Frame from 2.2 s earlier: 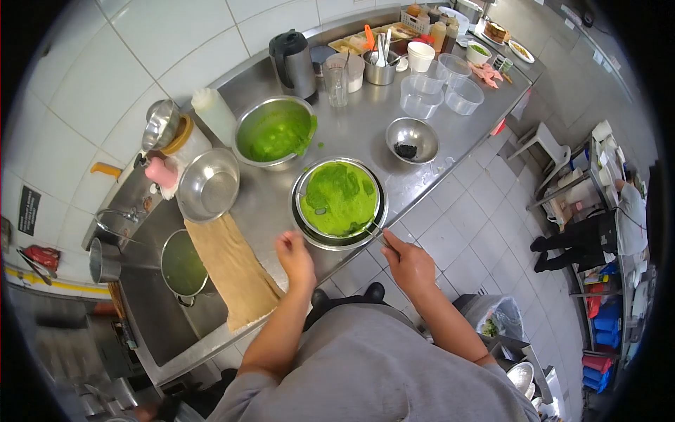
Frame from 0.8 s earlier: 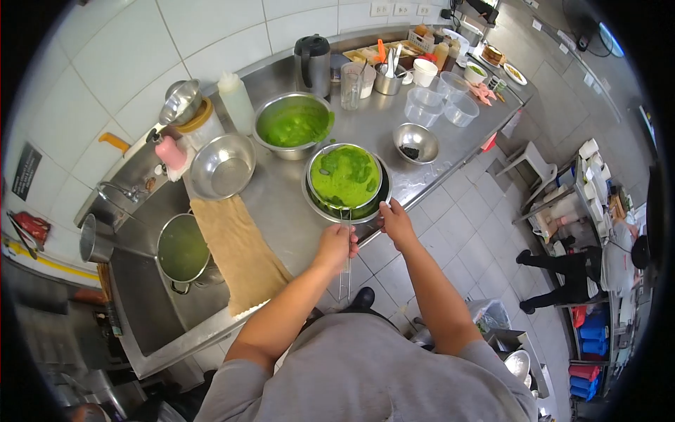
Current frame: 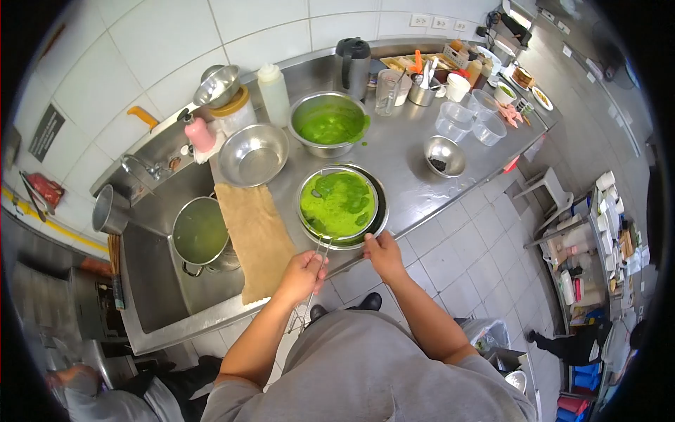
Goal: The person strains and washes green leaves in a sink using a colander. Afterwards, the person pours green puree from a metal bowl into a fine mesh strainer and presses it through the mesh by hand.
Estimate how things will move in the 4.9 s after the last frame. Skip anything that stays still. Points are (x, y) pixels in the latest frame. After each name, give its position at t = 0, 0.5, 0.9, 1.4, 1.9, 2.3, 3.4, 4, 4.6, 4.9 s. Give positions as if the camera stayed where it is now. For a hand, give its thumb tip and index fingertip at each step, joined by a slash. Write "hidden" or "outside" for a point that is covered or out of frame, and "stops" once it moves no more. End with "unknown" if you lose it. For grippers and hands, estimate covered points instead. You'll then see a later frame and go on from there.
left hand: (320, 252)/(326, 260) (321, 258)/(328, 266) (323, 258)/(330, 266) (318, 257)/(325, 265) (329, 263)/(328, 265) (326, 262)/(323, 266) (332, 267)/(327, 275) (328, 265)/(325, 274) stops
right hand: (365, 234)/(368, 231) (323, 224)/(333, 212) (323, 225)/(337, 216) (321, 225)/(325, 211) (312, 211)/(318, 198) (314, 210)/(319, 198) (321, 225)/(329, 203) (329, 225)/(342, 218) (321, 219)/(336, 200) (324, 222)/(338, 204)

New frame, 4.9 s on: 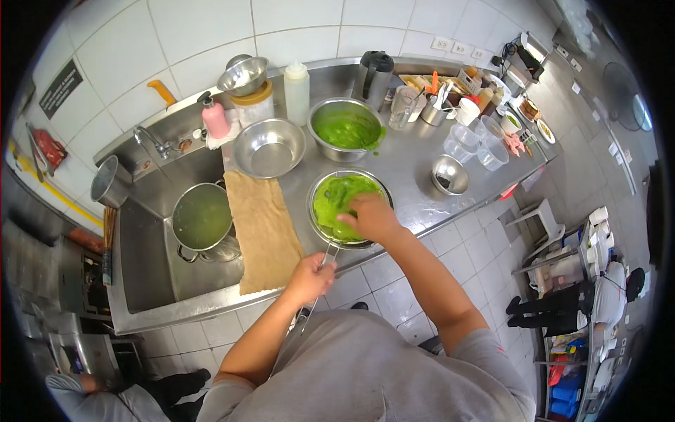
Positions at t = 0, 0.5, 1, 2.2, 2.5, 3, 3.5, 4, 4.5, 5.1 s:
fine mesh strainer with wire handle: (348, 208) (358, 203) (360, 203) (358, 197) (353, 196) (353, 196) (360, 195) (361, 197) (359, 199) (357, 202)
right hand: (338, 220)/(351, 204) (334, 206)/(361, 184) (341, 202)/(361, 186) (340, 196)/(352, 179) (343, 191)/(357, 174) (342, 192)/(357, 177) (330, 191)/(348, 170) (333, 194)/(350, 175) (343, 184)/(347, 167) (343, 222)/(336, 204)

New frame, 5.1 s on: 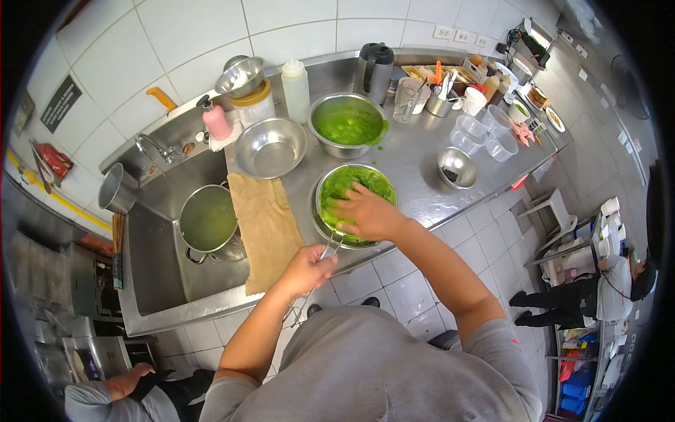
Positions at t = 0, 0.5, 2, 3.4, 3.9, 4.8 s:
right hand: (343, 222)/(336, 204) (350, 207)/(348, 183) (342, 199)/(361, 172) (345, 193)/(365, 176) (341, 185)/(360, 164) (335, 182)/(352, 161)

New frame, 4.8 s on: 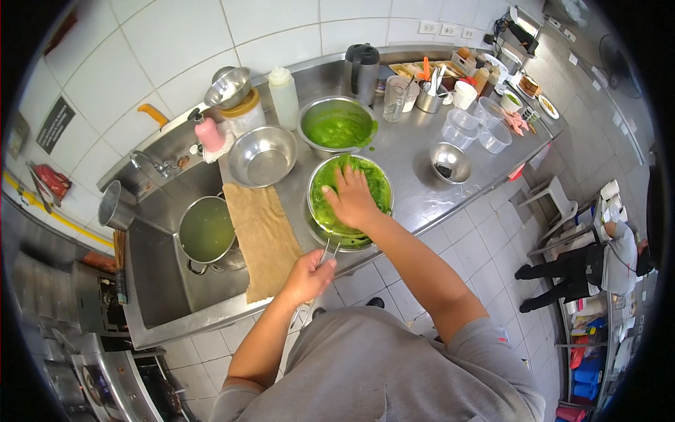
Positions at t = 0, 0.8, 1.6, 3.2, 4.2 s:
fine mesh strainer with wire handle: (350, 195) (342, 201) (338, 196) (349, 192) (145, 263)
left hand: (334, 260)/(332, 265) (326, 259)/(322, 265) (328, 258)/(324, 264) (344, 259)/(342, 262) (161, 306)/(164, 307)
right hand: (325, 186)/(342, 164) (334, 214)/(331, 201) (319, 205)/(332, 173) unknown

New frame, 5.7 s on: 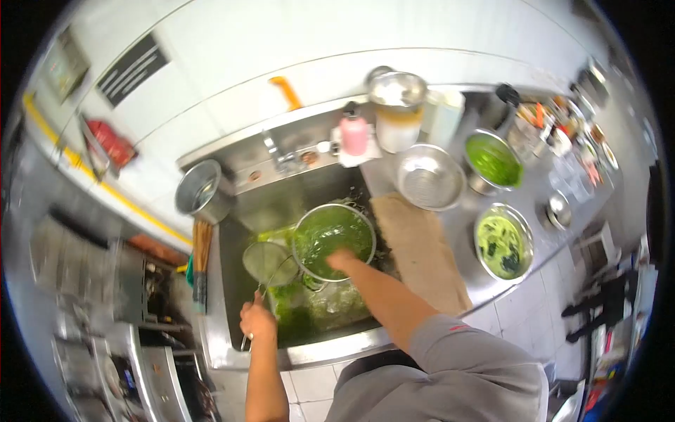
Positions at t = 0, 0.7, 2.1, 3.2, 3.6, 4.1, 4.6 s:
fine mesh strainer with wire handle: (270, 263) (277, 293) (282, 284) (365, 280) (451, 241) (522, 243) (532, 244)
metal bowl of thick green puree: (491, 161) (491, 161) (491, 161) (506, 162) (532, 152) (563, 187) (563, 198)
left hand: (264, 310)/(257, 291) (265, 341)/(260, 325) (273, 357)/(269, 340) (380, 358)/(370, 349) (436, 326)/(436, 311) (490, 294)/(492, 293) (502, 290)/(502, 294)
right hand: (326, 254)/(334, 245) (399, 246)/(400, 233) (530, 175)/(526, 178) (525, 171)/(524, 169) (548, 173)/(549, 170) (575, 210)/(577, 204) (575, 221)/(577, 215)

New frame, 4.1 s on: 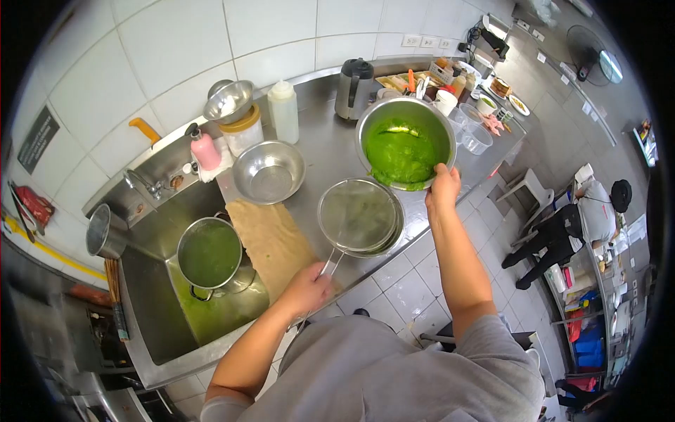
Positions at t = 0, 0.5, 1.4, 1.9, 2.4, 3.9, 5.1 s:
fine mesh strainer with wire handle: (358, 215) (373, 213) (371, 217) (371, 218) (370, 216) stops
metal bowl of thick green puree: (405, 142) (408, 155) (402, 156) (402, 154) stops
left hand: (329, 274)/(335, 273) (344, 268)/(348, 272) stops
right hand: (436, 163)/(438, 156) (440, 175)/(441, 168) (436, 174)/(435, 174) (437, 172)/(436, 173) (436, 171)/(435, 174) (434, 168)/(432, 171) (438, 167)/(437, 174)

